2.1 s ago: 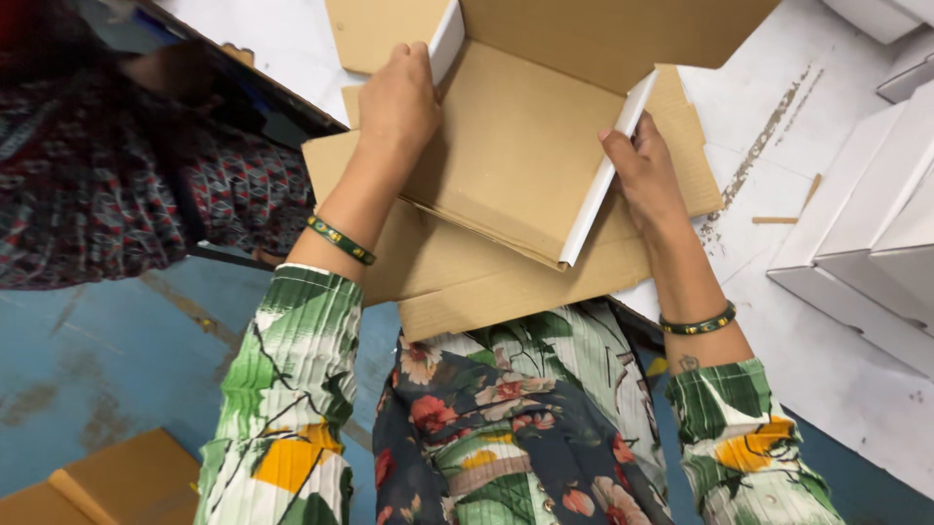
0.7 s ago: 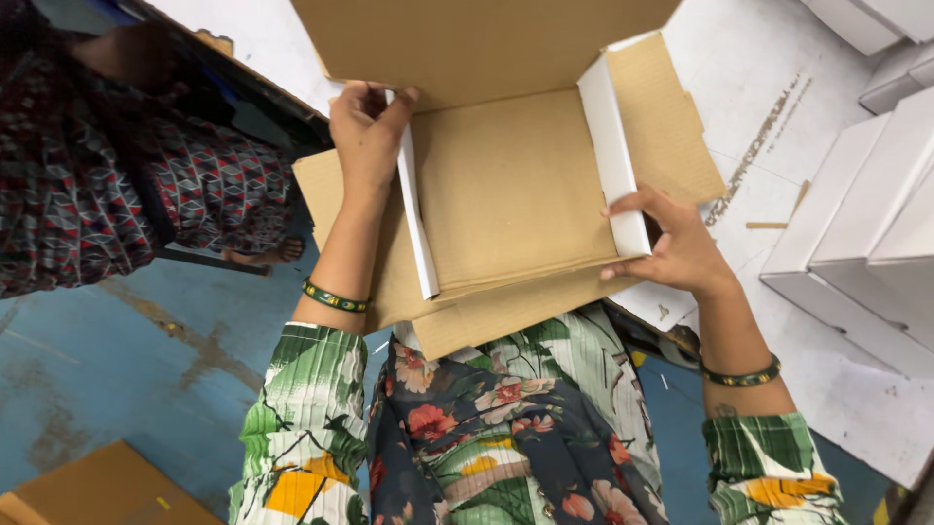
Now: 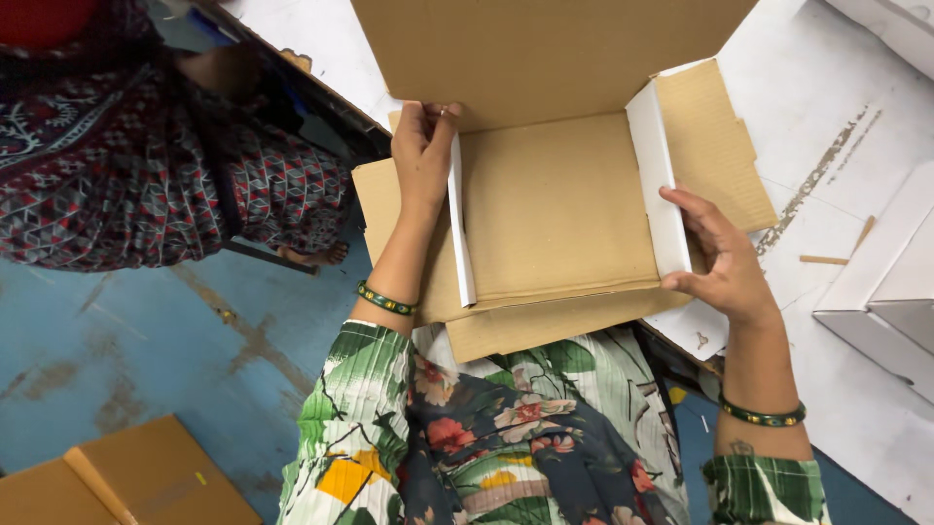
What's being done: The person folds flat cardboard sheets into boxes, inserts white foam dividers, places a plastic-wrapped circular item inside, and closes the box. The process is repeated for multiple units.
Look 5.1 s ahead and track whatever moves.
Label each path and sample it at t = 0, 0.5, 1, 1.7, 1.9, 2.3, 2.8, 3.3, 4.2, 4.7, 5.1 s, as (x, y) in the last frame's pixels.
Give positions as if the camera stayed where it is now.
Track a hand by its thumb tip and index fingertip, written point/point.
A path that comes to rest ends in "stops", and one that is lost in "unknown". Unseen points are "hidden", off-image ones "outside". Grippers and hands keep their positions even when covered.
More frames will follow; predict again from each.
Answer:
right hand: (661, 284)/(665, 194) (683, 269)/(673, 201) (679, 257)/(681, 196) (673, 252)/(678, 195) (674, 254)/(681, 195) (667, 249)/(678, 192) (671, 245)/(679, 190) stops

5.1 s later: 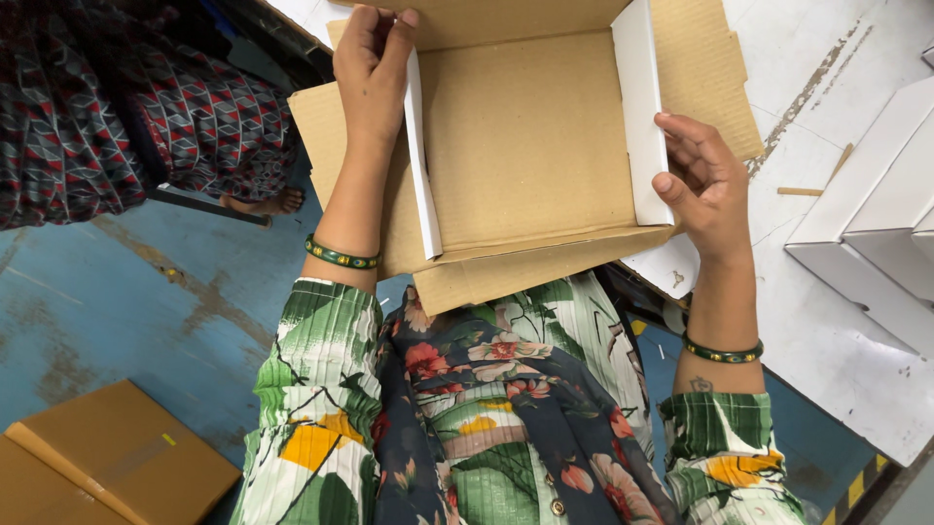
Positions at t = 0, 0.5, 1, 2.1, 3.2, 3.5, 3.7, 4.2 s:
left hand: (408, 13)/(396, 35) (410, 16)/(402, 33) (412, 13)/(396, 34) (414, 15)/outside (459, 267)/(423, 200) (459, 270)/(424, 198) (372, 190)/(365, 138) (432, 12)/(401, 34)
right hand: (653, 177)/(664, 120) (654, 175)/(666, 118) (657, 180)/(663, 117) (685, 212)/(678, 125) (609, 24)/(616, 27) (619, 19)/(623, 22) (645, 22)/(638, 9) (644, 66)/(653, 20)

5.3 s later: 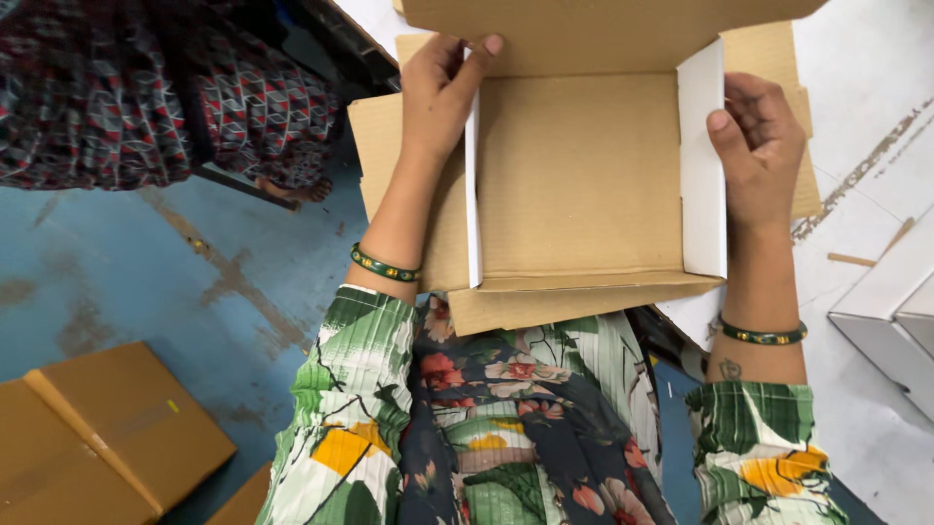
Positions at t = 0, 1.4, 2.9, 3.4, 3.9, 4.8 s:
white and brown cardboard mailer box: (581, 153) (582, 161) (597, 108) (599, 91) (601, 87) (619, 63)
left hand: (492, 39)/(484, 47) (491, 38)/(474, 62) (502, 34)/(497, 34) (501, 29)/(512, 10) (508, 24)/(511, 7) outside
right hand: (714, 114)/(727, 79) (714, 116)/(725, 82) (701, 99)/(709, 69) (707, 89)/(718, 58) (706, 75)/(716, 50) (724, 47)/(740, 28)

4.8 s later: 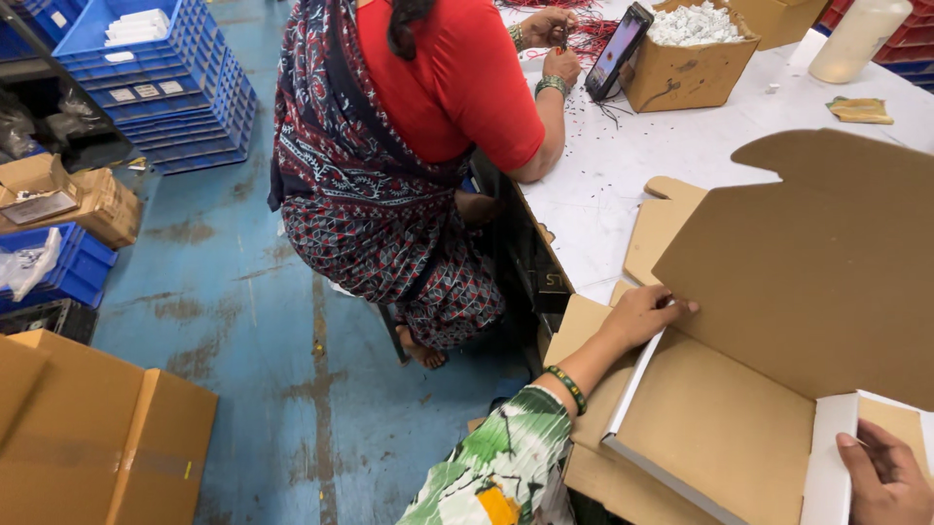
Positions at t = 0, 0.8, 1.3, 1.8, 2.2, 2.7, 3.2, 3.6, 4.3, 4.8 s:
white and brown cardboard mailer box: (737, 394) (714, 408) (677, 433) (689, 438) (677, 423) (642, 385) (627, 394) (631, 402) (654, 361) (688, 375)
plastic-wrapped round white light with wired driver: hidden hidden hidden hidden hidden (933, 338) (933, 338) outside outside (797, 412)
left hand: (693, 304)/(689, 299) (665, 315)/(663, 312) (662, 309)/(645, 314) (665, 311)/(654, 312) (652, 317)/(632, 313) (614, 302)/(604, 299) (589, 329)/(578, 327) (587, 340)/(586, 338) (614, 303)/(606, 302) (638, 292)/(632, 293)
right hand: (839, 428)/(856, 421) (829, 455)/(845, 438) (818, 449)/(827, 430) (831, 453)/(832, 435) (836, 449)/(823, 442) (844, 388)/(856, 384) (853, 291)/outside (853, 296)/(910, 301) outside outside

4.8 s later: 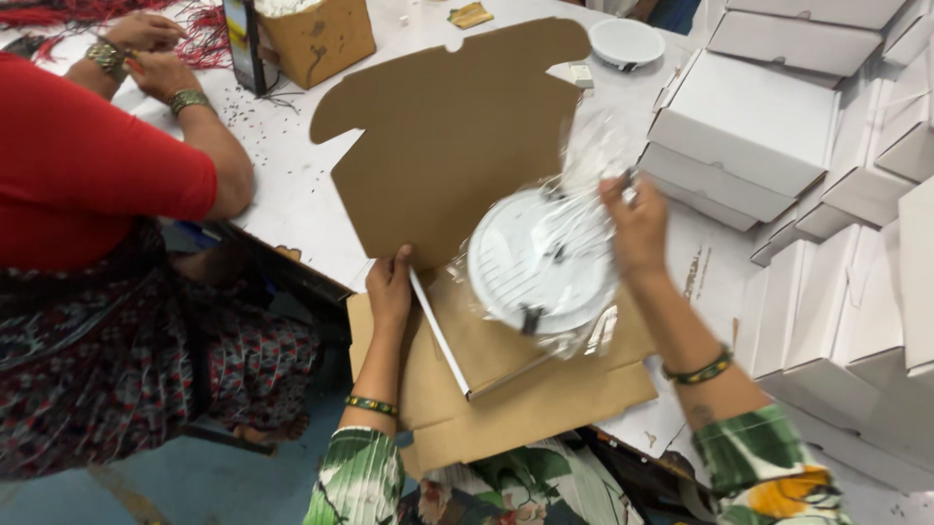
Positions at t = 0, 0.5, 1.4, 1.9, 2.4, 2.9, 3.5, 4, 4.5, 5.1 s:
white and brown cardboard mailer box: (489, 277) (497, 289) (494, 285) (494, 285) (494, 285) (494, 285) (494, 285) (494, 285) (488, 287) (484, 304)
plastic-wrapped round white light with wired driver: (543, 262) (492, 328) (484, 322) (486, 325) (485, 325) (495, 330) (496, 326) (502, 338) stops
left hand: (407, 242)/(406, 246) (408, 245)/(409, 245) (590, 322)/(581, 269) (567, 314)/(560, 310) (535, 347)/(543, 321) (461, 276)/(456, 244) (443, 271)/(442, 253) (398, 314)/(397, 298) (409, 287)/(405, 283) (414, 299)/(413, 295)
right hand: (604, 179)/(608, 192) (533, 313)/(544, 310) (585, 216)/(577, 222) (594, 216)/(629, 188) (480, 268)/(474, 240) (483, 276)/(466, 255) (493, 269)/(493, 251) (560, 290)/(555, 275) (557, 329)/(554, 309) (560, 333)/(558, 322)

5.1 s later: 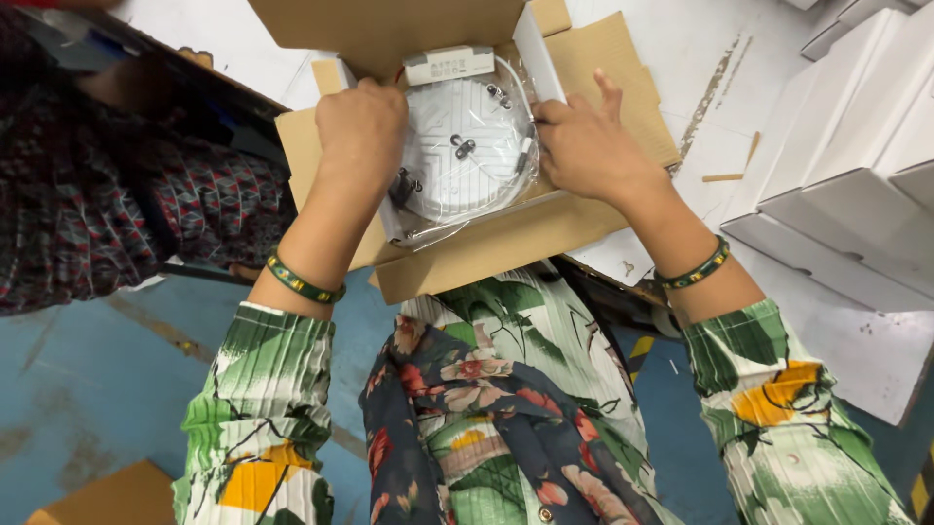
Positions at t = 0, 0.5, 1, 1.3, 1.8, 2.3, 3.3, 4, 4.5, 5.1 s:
white and brown cardboard mailer box: (460, 124) (466, 129) (472, 97) (471, 104) (477, 118) (483, 148) (465, 146) (468, 133) stops
left hand: (379, 121)/(377, 116) (361, 149)/(358, 122) outside outside (285, 35)/(352, 22) (428, 122)/(455, 107) (320, 154)/(334, 157) (387, 147)/(369, 92) (387, 126)/(379, 89) (390, 194)/(397, 169)
right hand: (547, 158)/(546, 145) (564, 183)/(568, 177) outside outside outside (531, 129)/(505, 104) (526, 211)/(504, 160) (512, 178)/(509, 132) (511, 185)/(507, 127) (509, 203)/(494, 149)

